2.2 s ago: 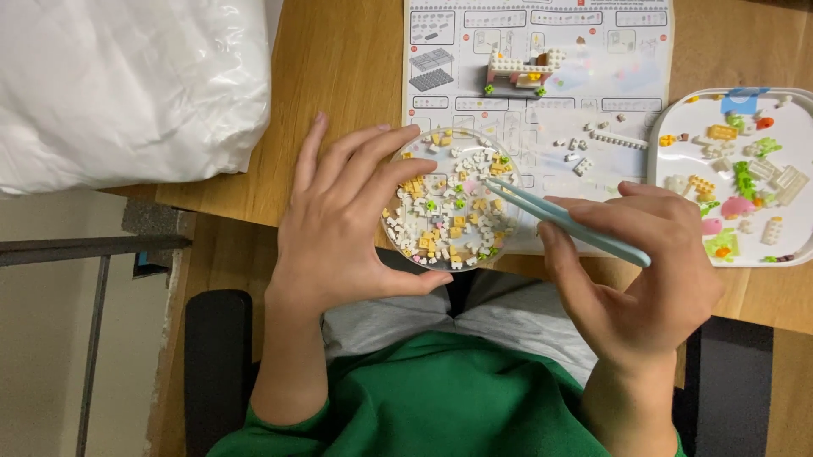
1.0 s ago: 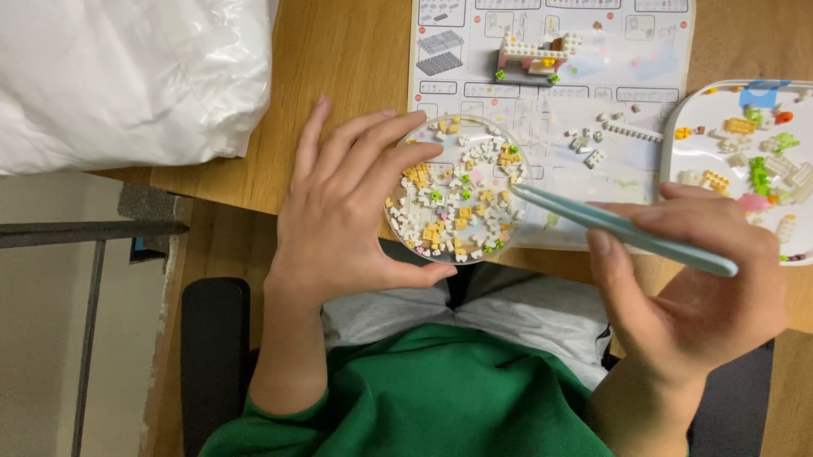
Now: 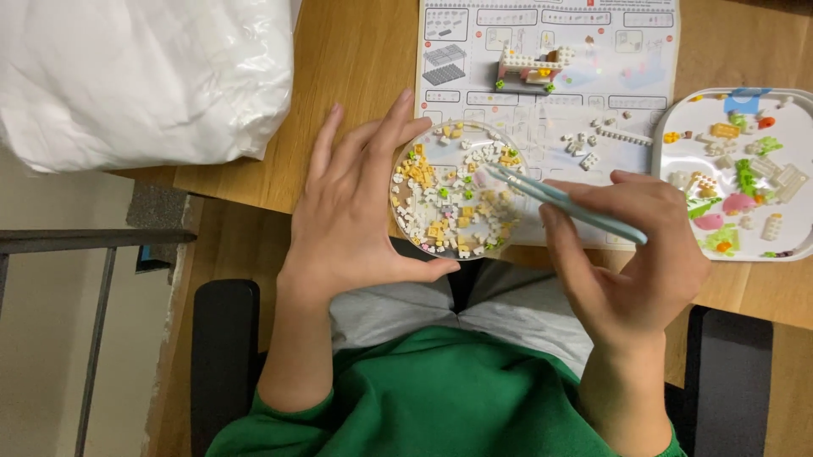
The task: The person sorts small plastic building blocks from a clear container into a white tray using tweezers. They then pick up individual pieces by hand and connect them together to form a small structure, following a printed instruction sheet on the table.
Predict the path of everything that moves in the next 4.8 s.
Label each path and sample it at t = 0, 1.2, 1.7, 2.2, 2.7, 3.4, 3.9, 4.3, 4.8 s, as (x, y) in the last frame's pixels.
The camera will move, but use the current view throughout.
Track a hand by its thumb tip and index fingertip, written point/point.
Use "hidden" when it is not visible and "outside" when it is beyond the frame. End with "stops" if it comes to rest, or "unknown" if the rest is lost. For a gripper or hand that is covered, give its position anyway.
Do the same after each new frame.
light blue tweezers: (568, 204) (515, 243) (546, 234) (554, 227) (556, 220) (551, 225) (659, 188) (530, 228) (524, 223)
left hand: (466, 267)/(404, 104) (462, 270)/(411, 109) (467, 267)/(415, 109) (468, 268)/(417, 111) (467, 267)/(420, 114) stops
right hand: (550, 203)/(583, 198) (501, 249)/(528, 239) (533, 234)/(567, 230) (539, 226)/(572, 226) (540, 220)/(579, 218) (536, 228)/(575, 221) (641, 186)/(690, 193) (514, 226)/(548, 223) (508, 223)/(541, 217)

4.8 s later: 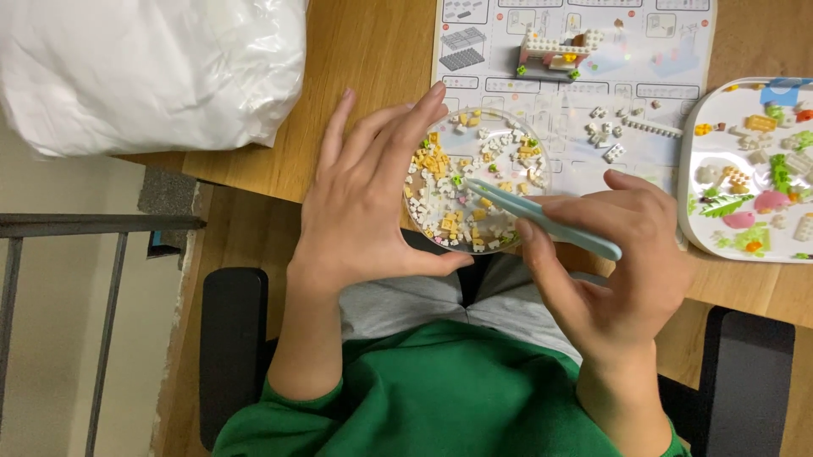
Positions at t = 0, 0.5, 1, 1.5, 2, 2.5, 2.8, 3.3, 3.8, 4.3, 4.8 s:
light blue tweezers: (544, 217) (697, 200) (748, 187) (689, 203) (695, 176) (688, 134) (716, 138) (738, 209) outside outside outside
clear round dish of small blocks: (475, 182) (476, 180) (479, 179) (477, 180) (480, 177) (482, 170) (483, 170) (477, 180) (455, 161) (450, 131) (448, 129)
left hand: (479, 263)/(440, 100) (476, 260)/(439, 99) (479, 257)/(440, 95) (477, 260)/(440, 98) (481, 258)/(444, 98) (484, 249)/(445, 102) (489, 251)/(447, 103) (482, 261)/(445, 105) (449, 242)/(417, 75) (444, 206)/(416, 57) (452, 201)/(411, 57)
right hand: (526, 216)/(563, 211) (677, 199)/(751, 209) (736, 183)/(801, 187) (674, 202)/(738, 209) (679, 173)/(730, 187) (680, 133)/(711, 134) (708, 133)/(736, 141) (729, 203)/(780, 212) unknown

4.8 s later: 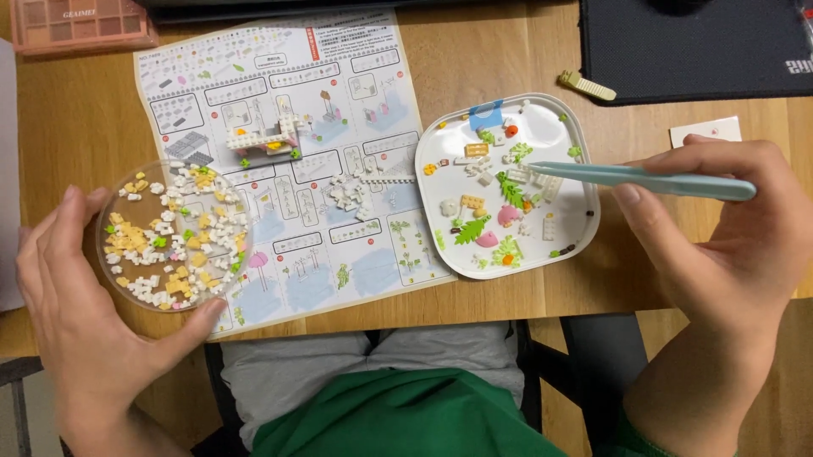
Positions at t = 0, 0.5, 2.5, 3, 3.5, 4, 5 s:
light blue tweezers: (642, 179) (640, 181) (672, 209) (676, 205) (665, 212) (626, 211) (409, 279)
clear round dish of small blocks: (174, 236) (178, 238) (187, 240) (188, 240) (187, 241) (195, 240) (202, 241)
left hand: (220, 297)/(74, 193) (215, 303)/(74, 199) (229, 304)/(81, 204) (232, 304)/(87, 206) stops
right hand: (630, 180)/(670, 167) (634, 181)/(678, 167) (654, 214)/(680, 210) (668, 205)/(687, 198) (650, 213)/(668, 203) (625, 215)/(635, 204) (429, 264)/(441, 279)

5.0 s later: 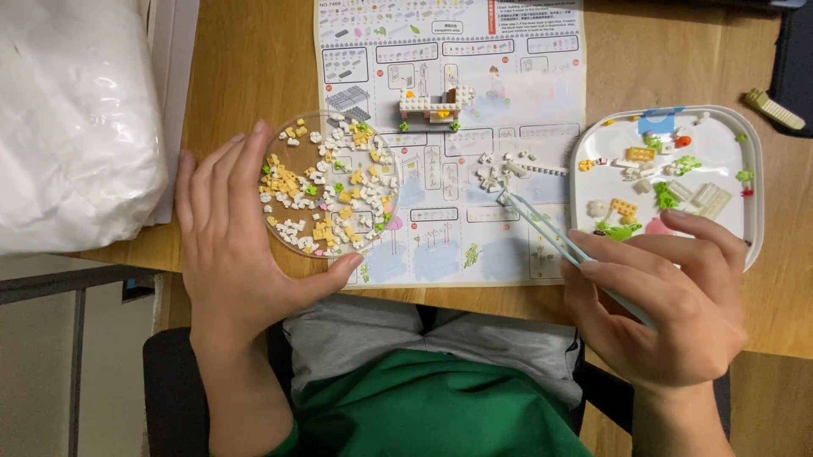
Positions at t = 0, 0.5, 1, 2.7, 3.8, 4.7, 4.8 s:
light blue tweezers: (578, 258) (578, 257) (582, 263) (655, 160) (627, 132) stops
clear round dish of small blocks: (330, 184) (331, 183) (329, 185) (271, 135) stops
partly built block model: (432, 109) (432, 109) (432, 109) (432, 109) (417, 207) (419, 224) (409, 219)
printed instruction sheet: (451, 136) (451, 136) (451, 136) (451, 136) (447, 151) (431, 143) (436, 142)
right hand: (573, 249)/(592, 266) (570, 248)/(589, 265) (570, 249)/(591, 264) (623, 195)/(647, 138) (461, 320)/(446, 221) (477, 245)/(464, 136) (479, 277)/(467, 196)

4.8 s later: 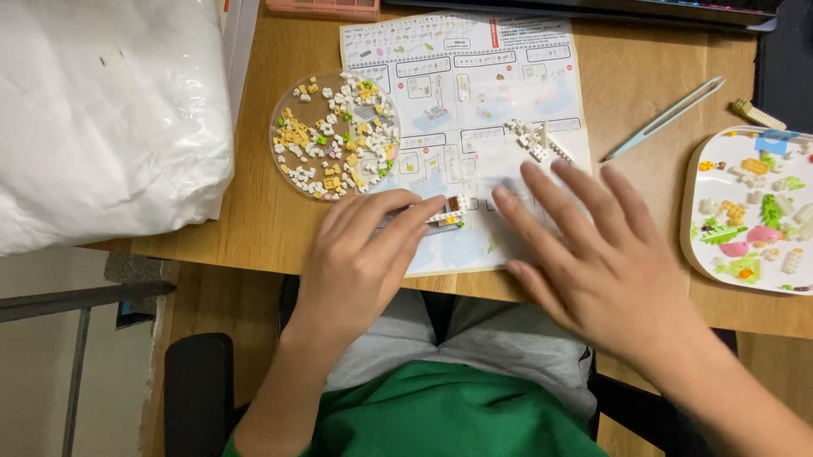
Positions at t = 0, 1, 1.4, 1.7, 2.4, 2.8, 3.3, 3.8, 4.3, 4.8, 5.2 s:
light blue tweezers: (664, 119) (664, 119) (664, 119) (664, 119) (664, 119) (664, 119) (654, 93) (606, 101) (612, 89) (631, 85) (627, 88)
partly built block model: (438, 215) (424, 102) (412, 110) stops
printed instruction sheet: (470, 140) (471, 144) (462, 154) stops
left hand: (421, 224)/(438, 198) (428, 141)/(426, 118) (433, 183)/(437, 181) (430, 184)/(433, 183) (426, 198)/(426, 196) (426, 202)/(427, 198) (425, 208)/(426, 204) (421, 206)/(422, 201) (330, 103)/(290, 15) (368, 41)/outside (165, 2)/outside
right hand: (505, 262)/(497, 188) (526, 259)/(520, 240) (611, 138)/(601, 121) (613, 131)/(612, 111) (629, 69)/(627, 61) (656, 135)/(634, 97) (636, 114)/(661, 111) (640, 128)/(634, 108) (637, 120)/(628, 103) stops

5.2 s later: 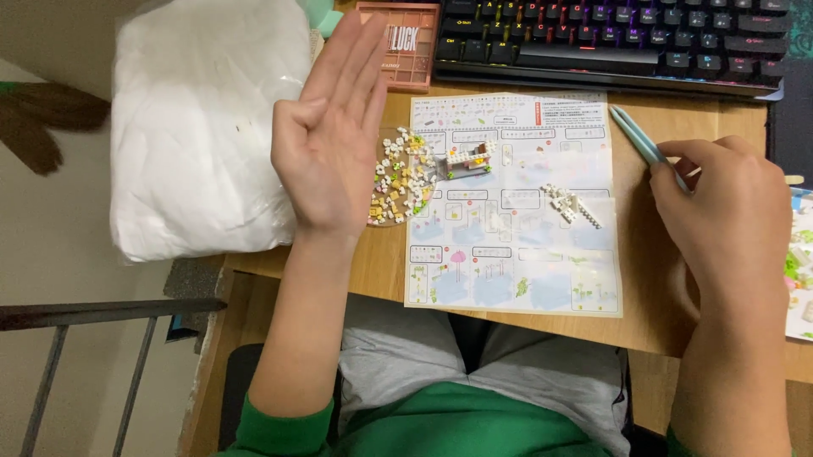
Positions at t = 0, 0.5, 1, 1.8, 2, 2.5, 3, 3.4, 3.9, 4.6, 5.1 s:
light blue tweezers: (649, 149) (649, 153) (666, 144) (660, 133) (659, 132) (657, 131) (659, 142) (577, 229) (568, 243) (647, 161) (656, 155)
tiny white block: hidden hidden hidden hidden hidden hidden (614, 99) (518, 187) (506, 212) (490, 224) (555, 260)
left hand: (318, 92)/(353, 18) (425, 85)/(376, 14) (432, 156)/(425, 147) (395, 197)/(414, 193) (396, 196)/(415, 193) (396, 197)/(415, 194) (405, 192)/(418, 199) (491, 193)/(502, 177) (501, 212)/(516, 204) (489, 230)/(487, 226) (529, 253)/(556, 246)
right hand: (665, 166)/(660, 152) (664, 169)/(658, 153) (680, 159)/(674, 143) (677, 147)/(670, 131) (677, 147)/(669, 131) (675, 142)/(665, 129) (679, 154)/(669, 140) (602, 240)/(595, 225) (592, 250)/(584, 236) (665, 176)/(662, 154) (548, 273)/(540, 262)

